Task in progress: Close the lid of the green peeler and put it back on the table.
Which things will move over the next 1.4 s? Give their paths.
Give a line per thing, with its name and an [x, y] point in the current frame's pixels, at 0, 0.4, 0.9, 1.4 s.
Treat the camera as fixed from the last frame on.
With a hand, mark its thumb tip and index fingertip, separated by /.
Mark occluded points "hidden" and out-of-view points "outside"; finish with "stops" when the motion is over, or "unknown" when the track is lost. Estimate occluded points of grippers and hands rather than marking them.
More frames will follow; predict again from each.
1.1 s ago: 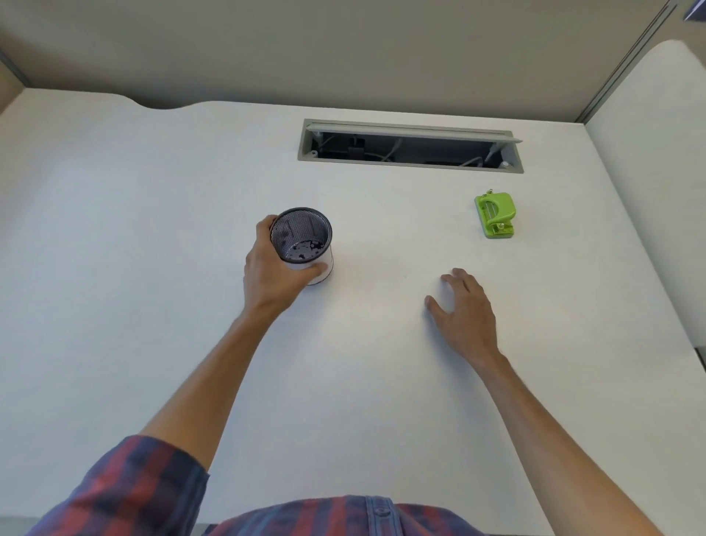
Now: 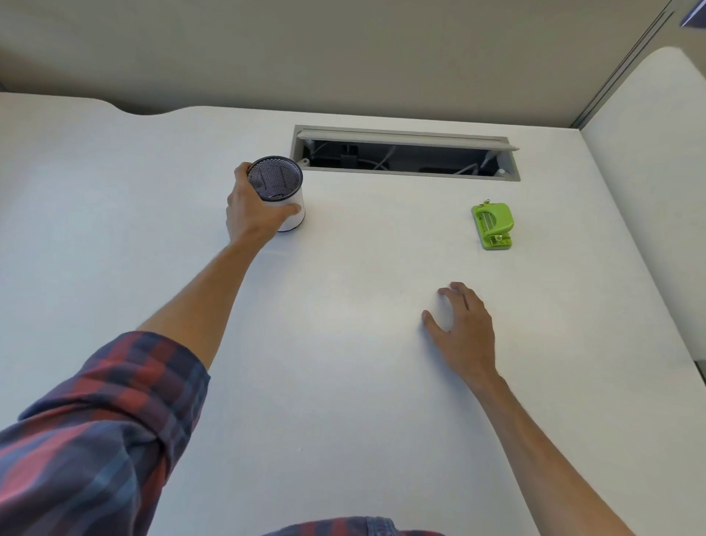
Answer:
left hand: [301, 206]/[253, 169] [299, 203]/[252, 168] [296, 201]/[246, 164] [298, 209]/[225, 164]
right hand: [427, 315]/[442, 295] [459, 274]/[493, 253] [486, 246]/[519, 232] [482, 242]/[525, 226]

